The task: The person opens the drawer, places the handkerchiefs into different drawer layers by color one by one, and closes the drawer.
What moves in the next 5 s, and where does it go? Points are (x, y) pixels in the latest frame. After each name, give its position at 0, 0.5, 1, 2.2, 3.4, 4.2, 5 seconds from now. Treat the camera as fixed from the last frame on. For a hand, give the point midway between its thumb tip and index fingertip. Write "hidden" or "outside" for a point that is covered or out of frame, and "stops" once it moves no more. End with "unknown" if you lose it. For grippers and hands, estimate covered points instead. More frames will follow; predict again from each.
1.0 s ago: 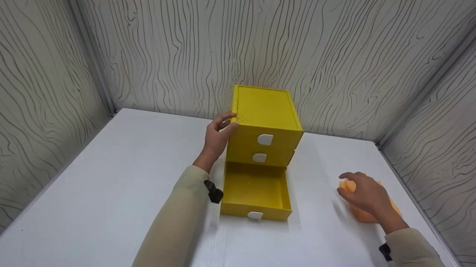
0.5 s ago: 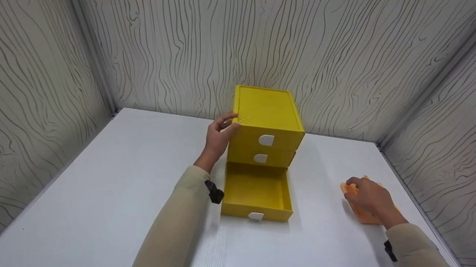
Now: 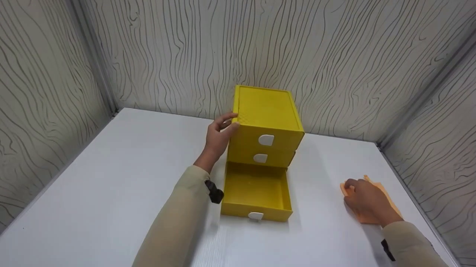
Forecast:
orange folded handkerchief: (370, 202) (369, 202) (364, 201) (343, 188) (305, 184) (266, 176) (255, 174)
right hand: (352, 198) (352, 197) (355, 195) (350, 182) (320, 179) (278, 174) (259, 175)

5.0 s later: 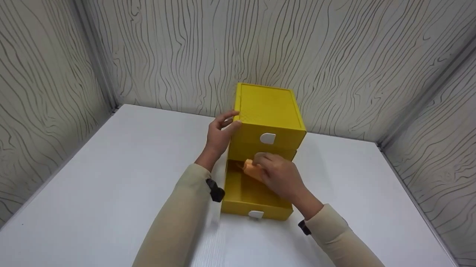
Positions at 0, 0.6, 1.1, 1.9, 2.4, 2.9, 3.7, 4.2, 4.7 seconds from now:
orange folded handkerchief: (256, 172) (253, 180) (253, 184) (248, 183) (256, 184) stops
right hand: (260, 173) (253, 182) (253, 184) (249, 199) (257, 197) (263, 215) (260, 226) (260, 222) (260, 219)

